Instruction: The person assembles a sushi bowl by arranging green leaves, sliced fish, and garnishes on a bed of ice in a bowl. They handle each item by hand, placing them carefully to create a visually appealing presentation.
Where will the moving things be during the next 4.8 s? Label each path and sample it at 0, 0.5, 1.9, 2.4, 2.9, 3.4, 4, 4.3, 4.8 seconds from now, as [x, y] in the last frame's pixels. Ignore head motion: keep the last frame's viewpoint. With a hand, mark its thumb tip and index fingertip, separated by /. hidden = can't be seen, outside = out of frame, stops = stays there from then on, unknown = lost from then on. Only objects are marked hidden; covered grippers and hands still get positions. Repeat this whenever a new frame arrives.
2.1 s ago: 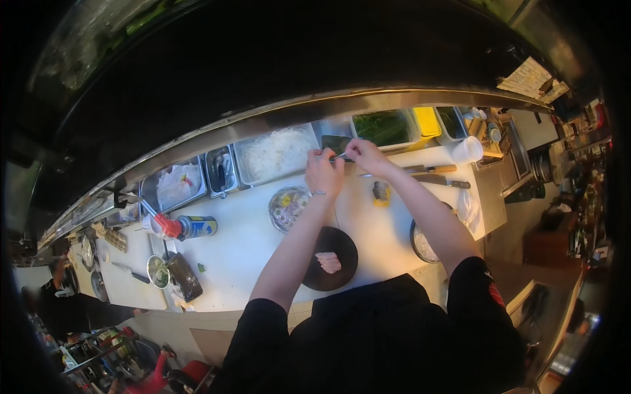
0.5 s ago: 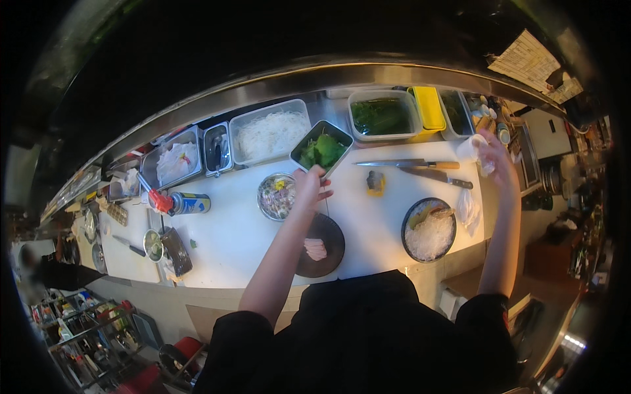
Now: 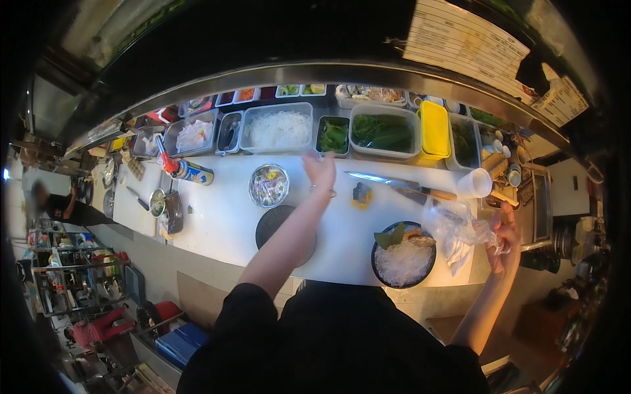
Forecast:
clear plastic wrap: [487, 235] [371, 185] hidden hidden hidden hidden hidden hidden hidden
left hand: [325, 146]/[309, 141] [323, 168]/[332, 160] [197, 178]/[183, 176] [247, 155]/[245, 144] [223, 151]/[216, 146] [267, 127]/[270, 119] [266, 121]/[271, 114] [272, 112]/[277, 104] [269, 112]/[276, 104]
right hand: [497, 230]/[500, 203] [374, 187]/[381, 165] [293, 150]/[298, 148] [295, 146]/[300, 140] [296, 113]/[303, 108] [285, 115]/[295, 110] [294, 100]/[301, 103] [295, 92]/[286, 98] [292, 94]/[279, 99]

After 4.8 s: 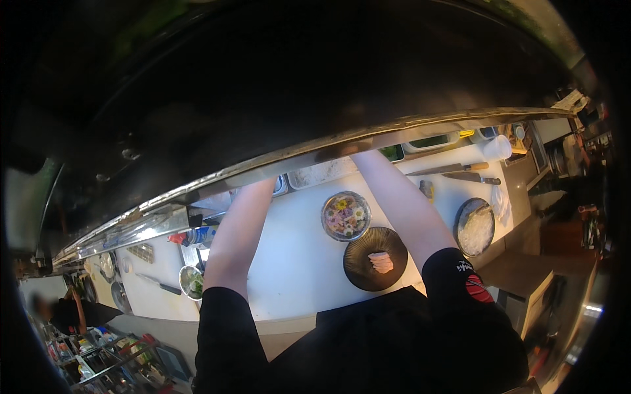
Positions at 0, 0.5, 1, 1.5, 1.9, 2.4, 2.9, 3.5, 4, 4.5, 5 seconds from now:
clump of shredded white radish: hidden hidden [455, 243] [463, 223] [472, 228] hidden hidden hidden hidden hidden hidden
left hand: [303, 136]/[306, 125] [325, 151]/[329, 138] [429, 252]/[430, 237] [462, 228]/[466, 217] [472, 235]/[478, 223] [364, 214]/[359, 204] [292, 159]/[286, 145] [296, 146]/[288, 130] [301, 139]/[299, 127] [322, 163]/[325, 151] [316, 141]/[318, 135]
right hand: [328, 110]/[314, 119] [316, 119]/[303, 129] [453, 245]/[453, 239] [472, 228]/[473, 214] [479, 226]/[478, 217] [341, 158]/[337, 146] [333, 152]/[330, 137] [317, 156]/[316, 139] [326, 124]/[322, 122] [310, 129]/[306, 132] [318, 113]/[307, 123]

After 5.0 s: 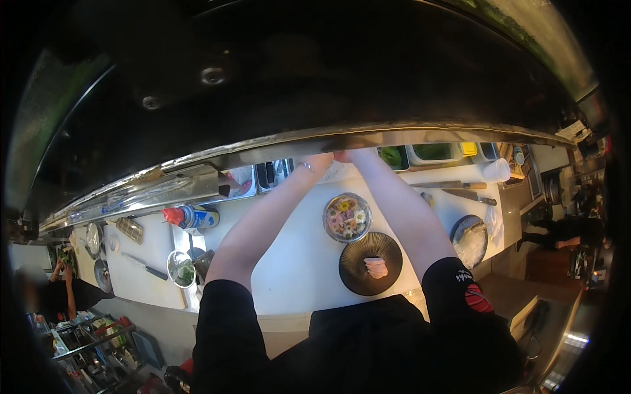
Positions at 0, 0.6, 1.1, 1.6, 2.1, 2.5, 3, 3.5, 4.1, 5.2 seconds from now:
green shiso leaf: hidden hidden hidden hidden hidden hidden hidden hidden [396, 211] [409, 221]
left hand: [329, 142]/[331, 136] [360, 186]/[361, 177] [464, 254]/[465, 241] [460, 245]/[459, 239] [369, 148]/[357, 162] [324, 147]/[320, 135] [375, 146]/[375, 129] [360, 123]/[361, 123] [386, 210]/[385, 208] [390, 147]/[386, 147]
right hand: [337, 114]/[323, 122] [398, 183]/[393, 192] [477, 247]/[474, 241] [472, 255]/[471, 248] [443, 188]/[456, 189] [371, 149]/[370, 139] [394, 157]/[400, 145] [393, 157]/[396, 154] [393, 148]/[393, 136] [415, 262]/[416, 258]

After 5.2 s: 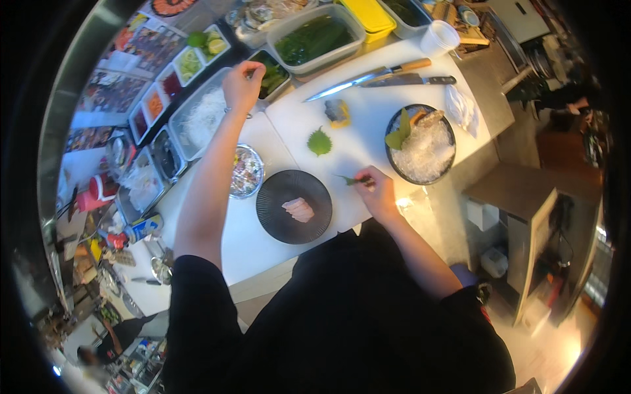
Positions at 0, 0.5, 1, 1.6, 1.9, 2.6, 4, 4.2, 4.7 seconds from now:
green shiso leaf: [355, 180] [392, 200] [387, 194] [282, 141] stops
green shiso leaf: hidden [340, 163] [341, 175] [341, 175] [337, 180] [328, 189] [321, 175] [311, 183] [330, 193]
green shiso leaf: hidden hidden [359, 176] [359, 176] [362, 173] [335, 193] [338, 177] [335, 180] [335, 182]
left hand: [267, 70]/[266, 71] [342, 156]/[342, 152] [338, 198]/[330, 178] [320, 198]/[315, 184] [335, 184]/[330, 176] [336, 197]/[335, 194] [333, 176]/[319, 177] [322, 179]/[312, 177] [337, 194]/[334, 190]
right hand: [357, 184]/[357, 179] [398, 196]/[386, 177] [392, 189]/[382, 174] [320, 139]/[316, 122] [363, 183]/[371, 185] [350, 204]/[347, 202] [353, 177]/[354, 175] [353, 180]/[355, 178] [355, 174]/[352, 173]

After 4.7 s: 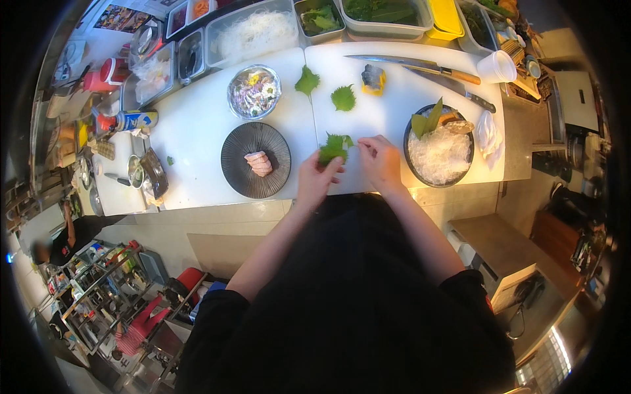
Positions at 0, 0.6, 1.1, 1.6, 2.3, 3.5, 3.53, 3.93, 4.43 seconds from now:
green shiso leaf: [343, 98] [339, 95] [345, 158] stops
green shiso leaf: [308, 81] [308, 81] [308, 81] [314, 80] [313, 14] hidden hidden hidden hidden
green shiso leaf: [332, 152] [310, 120] [303, 118] [270, 87] [223, 46] [166, 63] stops
green shiso leaf: [343, 142] hidden hidden hidden hidden hidden hidden [358, 152] [393, 167]
left hand: [339, 156]/[338, 151] [318, 126]/[313, 120] [332, 158]/[320, 135] [312, 85]/[312, 84] [220, 46]/[219, 47] [164, 69]/[163, 66] [160, 72]/[150, 71] [318, 148]/[312, 130] [383, 168]/[379, 154]
right hand: [364, 145]/[362, 143] [346, 104]/[355, 103] [366, 151]/[369, 144] [368, 149]/[371, 148] [322, 29]/[326, 20] [351, 123]/[353, 118] [357, 137]/[362, 133] [366, 153]/[372, 154] [389, 177]/[391, 158]

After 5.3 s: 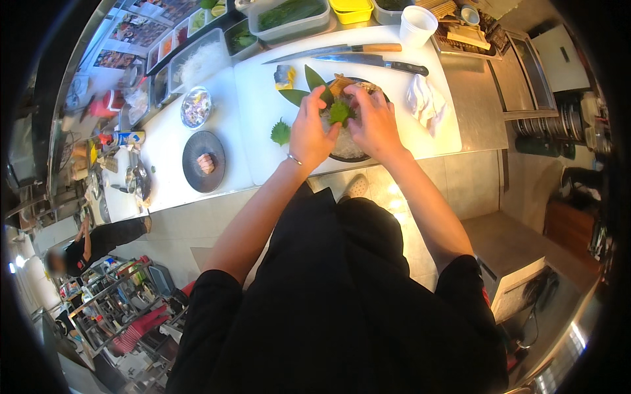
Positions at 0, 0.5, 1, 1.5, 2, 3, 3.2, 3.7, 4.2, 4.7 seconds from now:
green shiso leaf: [280, 132] [280, 132] [355, 148] [372, 131] stops
pink fish slices: [206, 164] [206, 164] [206, 164] [206, 164] [206, 164] [218, 131] [241, 122] [288, 144] [288, 142] [286, 136]
left hand: [335, 122]/[320, 87] [289, 133]/[272, 118] [349, 153]/[335, 139] [366, 138]/[359, 114] [255, 158]/[244, 139] [209, 130]/[220, 111] [234, 124]/[243, 106] [297, 144]/[292, 123] [287, 137]/[296, 127] [277, 131]/[289, 118]
right hand: [352, 121]/[347, 90] [378, 124]/[386, 93] [363, 160]/[379, 131] [380, 139]/[387, 110] [365, 152]/[371, 133] [233, 136]/[233, 116] [254, 132]/[257, 116] [299, 154]/[302, 143] [302, 148]/[306, 133] [299, 142]/[302, 127]

